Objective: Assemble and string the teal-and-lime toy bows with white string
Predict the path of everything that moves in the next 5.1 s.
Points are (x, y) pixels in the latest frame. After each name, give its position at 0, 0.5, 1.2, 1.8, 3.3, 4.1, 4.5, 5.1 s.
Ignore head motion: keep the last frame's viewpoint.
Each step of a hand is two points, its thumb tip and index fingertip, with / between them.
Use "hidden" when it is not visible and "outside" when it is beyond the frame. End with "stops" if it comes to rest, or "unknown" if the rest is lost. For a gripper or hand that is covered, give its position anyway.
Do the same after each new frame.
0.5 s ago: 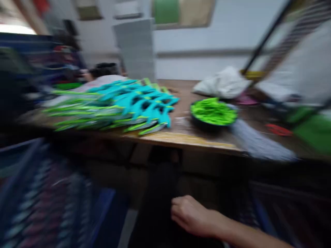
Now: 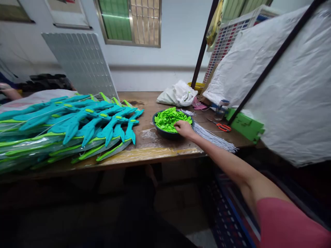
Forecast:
teal-and-lime toy bow: hidden hidden (135, 188) (140, 202) (112, 197) (119, 221) outside outside
lime plastic cap: hidden hidden (159, 188) (146, 207) (105, 199) hidden hidden hidden
lime plastic cap: hidden hidden hidden hidden hidden (154, 173) outside outside
right hand: (175, 127)/(174, 127) (175, 124)/(174, 126) (160, 194)/(163, 185) (151, 211)/(151, 205) (175, 126)/(174, 125) (160, 173)/(155, 172) outside outside

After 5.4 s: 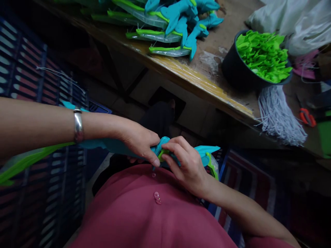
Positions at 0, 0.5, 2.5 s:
teal-and-lime toy bow: (160, 150) (159, 165) (167, 126)
lime plastic cap: (162, 155) (159, 170) hidden
left hand: (158, 165)/(149, 162) (156, 179)/(146, 172) (163, 135)/(164, 130)
right hand: (166, 156)/(162, 147) (157, 172)/(158, 160) unknown

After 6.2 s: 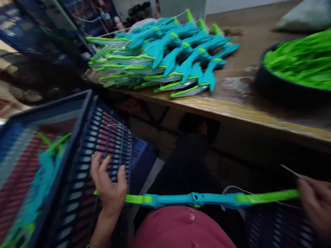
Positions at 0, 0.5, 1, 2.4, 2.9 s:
teal-and-lime toy bow: hidden (192, 198) (193, 193) (200, 215) (218, 204)
white string: hidden hidden (220, 153) (123, 216) (203, 192)
left hand: (126, 165)/(113, 156) (111, 181)/(87, 175) (123, 172)/(124, 170) (143, 192)/(143, 189) (155, 176)/(151, 164)

